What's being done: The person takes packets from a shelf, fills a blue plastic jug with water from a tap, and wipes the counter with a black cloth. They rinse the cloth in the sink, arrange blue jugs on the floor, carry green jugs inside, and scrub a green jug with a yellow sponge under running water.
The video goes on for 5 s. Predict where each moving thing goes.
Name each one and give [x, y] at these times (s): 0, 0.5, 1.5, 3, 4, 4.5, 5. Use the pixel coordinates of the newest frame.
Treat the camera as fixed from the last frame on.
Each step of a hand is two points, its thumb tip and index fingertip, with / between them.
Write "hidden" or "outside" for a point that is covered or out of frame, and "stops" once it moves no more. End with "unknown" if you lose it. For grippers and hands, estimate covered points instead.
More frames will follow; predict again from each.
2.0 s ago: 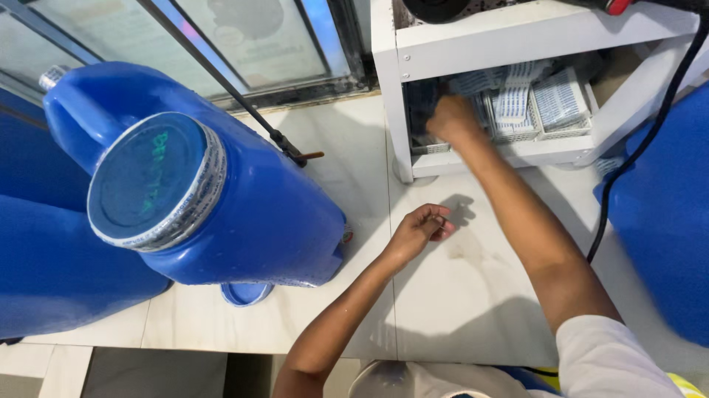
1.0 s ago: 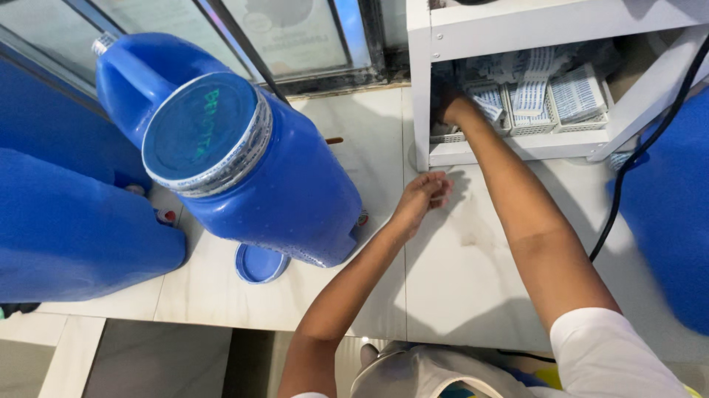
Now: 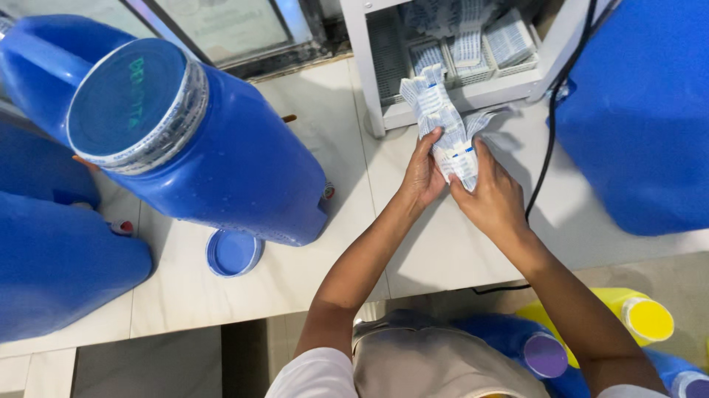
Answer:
bundle of blue-and-white seal packets: [441, 124] [454, 132] [434, 149] [438, 139] [422, 149] [395, 182] [373, 198]
left hand: [437, 130]/[444, 118] [435, 125]/[462, 123] [413, 132]/[438, 140] [408, 132]/[439, 129] [409, 132]/[432, 130] [395, 162]/[421, 158] [371, 175]/[396, 170]
right hand: [452, 180]/[480, 138] [471, 166]/[480, 138] [479, 107]/[485, 92] [447, 127]/[441, 109] [428, 139]/[428, 112] [422, 49]/[426, 45] [365, 60]/[373, 29]

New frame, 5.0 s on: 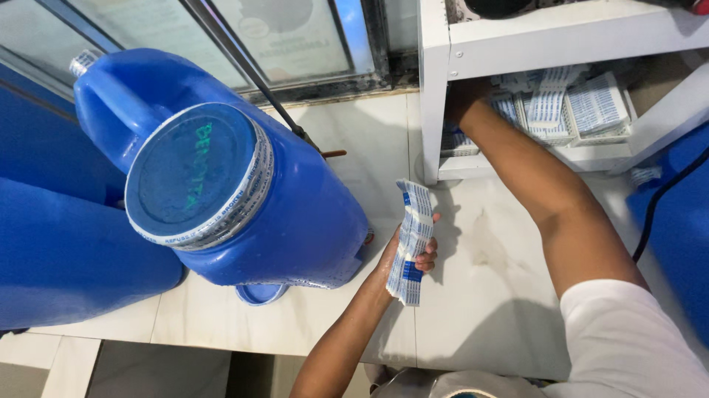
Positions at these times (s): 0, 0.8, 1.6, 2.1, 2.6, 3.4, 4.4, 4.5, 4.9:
bundle of blue-and-white seal packets: [411, 243] [488, 187] [457, 124] [455, 110] [454, 118] [464, 111] stops
stack of blue-printed white seal strips: hidden hidden hidden hidden hidden [554, 107] [495, 142] [492, 143] [472, 136]
crumpled blue-and-white seal scrap: hidden hidden hidden hidden hidden hidden [526, 129] [520, 130] [506, 116]
left hand: [411, 218]/[438, 216] [460, 165]/[485, 171] [484, 164]/[458, 139] [467, 142]/[464, 142] [464, 154]/[460, 151] [544, 121]/[530, 70] [497, 133]/[507, 130] [492, 136]/[502, 138] [471, 123]/[477, 128]
right hand: [420, 95]/[433, 64] [482, 163]/[477, 159] [435, 64]/[438, 37] [431, 60]/[435, 37] [503, 40]/[513, 20] [556, 88]/[551, 65] [514, 87]/[507, 93] [512, 88]/[509, 88] [510, 91]/[503, 88]

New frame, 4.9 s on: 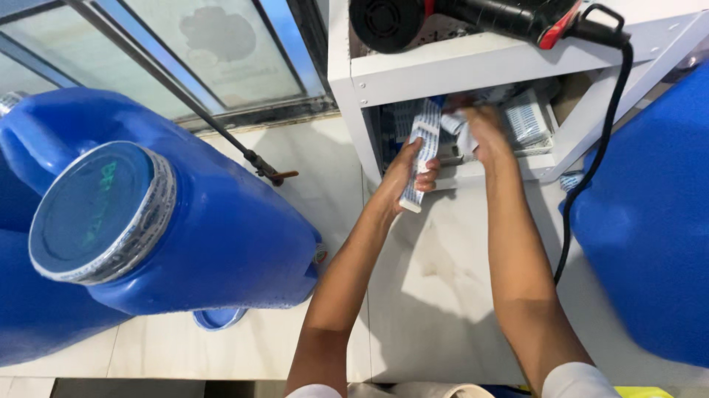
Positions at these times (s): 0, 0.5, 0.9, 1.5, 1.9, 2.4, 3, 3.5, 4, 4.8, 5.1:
stack of blue-printed white seal strips: [421, 153] [435, 184] [415, 131] [403, 117] [407, 118] [405, 119] [406, 120] hidden hidden hidden hidden
crumpled blue-and-white seal scrap: [460, 130] [479, 117] [450, 163] [418, 183] [430, 174] [443, 165] [460, 152] [387, 243] outside hidden hidden
round blue jug lid with seal band: [218, 317] [218, 317] [218, 317] [218, 317] [218, 317] [218, 317] [218, 317] [218, 317] [218, 317] [296, 244] [289, 249]
left hand: [420, 140]/[427, 144] [424, 168]/[437, 181] [400, 103]/[430, 101] [402, 122]/[395, 111] [406, 125]/[402, 115] [407, 124]/[403, 114] [425, 156]/[422, 140] [414, 190]/[438, 185] [205, 323]/[209, 307] outside [242, 283]/[240, 268]
right hand: [461, 107]/[454, 105] [490, 82]/[482, 89] [435, 130]/[431, 138] [423, 146]/[421, 138] [421, 146]/[418, 148] [413, 143]/[414, 145] [457, 119]/[455, 116] [448, 188]/[449, 197] [177, 338]/[175, 326] [293, 231]/[306, 227] [289, 248]/[305, 241]

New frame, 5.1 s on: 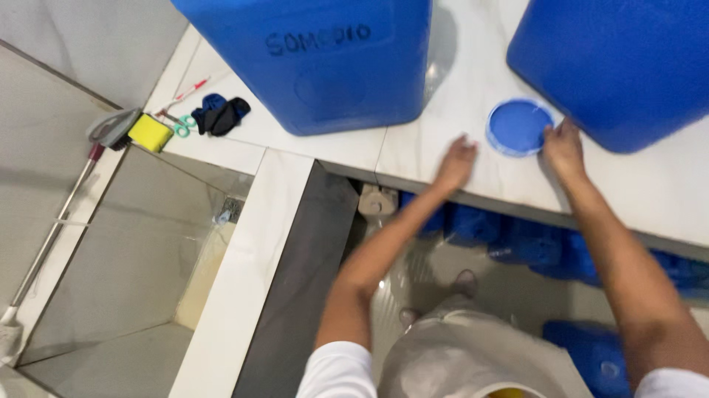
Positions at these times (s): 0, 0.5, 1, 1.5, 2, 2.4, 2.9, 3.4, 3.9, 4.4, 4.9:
round blue jug lid with seal band: [521, 127] [439, 123] [294, 196] outside outside outside outside outside outside outside outside
left hand: [487, 140]/[480, 126] [404, 115]/[439, 115] [260, 198]/[284, 187] [150, 38]/[141, 1] outside outside outside outside outside outside outside
right hand: [542, 120]/[554, 120] [471, 114]/[459, 124] outside outside [388, 5]/outside [388, 2]/outside [424, 19]/outside [391, 18]/outside [381, 13]/outside [415, 12]/outside [417, 27]/outside

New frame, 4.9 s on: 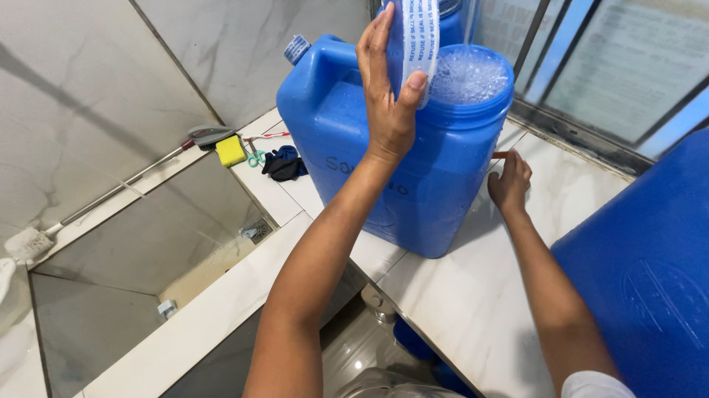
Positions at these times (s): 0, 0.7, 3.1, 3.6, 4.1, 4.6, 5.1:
round blue jug lid with seal band: [414, 46] [414, 46] [451, 75] [483, 94] hidden hidden hidden
black and blue cloth: [285, 165] [285, 165] [285, 165] [285, 165] [285, 165] [297, 166] [163, 211]
left hand: [421, 81]/[387, 20] [421, 78]/[388, 18] [490, 107]/[489, 74] [471, 102]/[472, 79] [331, 223]/[339, 202] [166, 227]/[168, 220] [181, 206]/[181, 196]
right hand: [494, 174]/[512, 146] [491, 158]/[495, 136] [489, 44]/[466, 37] [518, 87]/[502, 80] [407, 245]/[400, 231] [303, 186]/[312, 165] [167, 207]/[171, 202]

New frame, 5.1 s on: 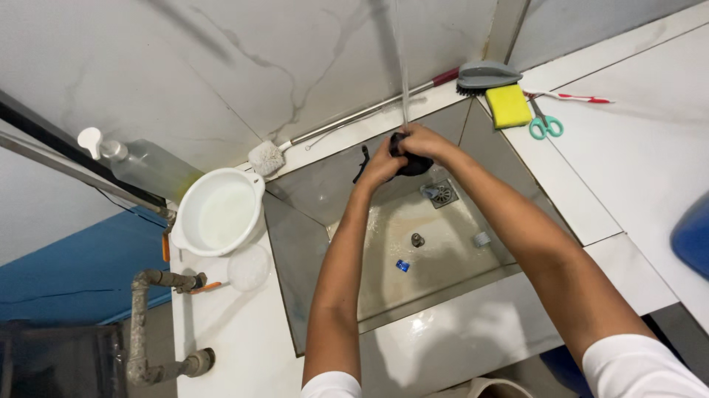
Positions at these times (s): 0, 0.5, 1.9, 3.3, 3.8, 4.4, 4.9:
blue water jug marked SOMODIO: [695, 238] [695, 238] [695, 238] [695, 238] [695, 238] outside outside
black and blue cloth: [408, 157] [429, 152] [530, 193] outside outside outside outside
left hand: [414, 151]/[413, 137] [419, 125]/[404, 114] [470, 153]/[469, 153] outside outside outside outside
right hand: [394, 146]/[394, 139] [450, 137]/[425, 142] [588, 194]/[585, 205] [677, 257]/outside outside outside outside

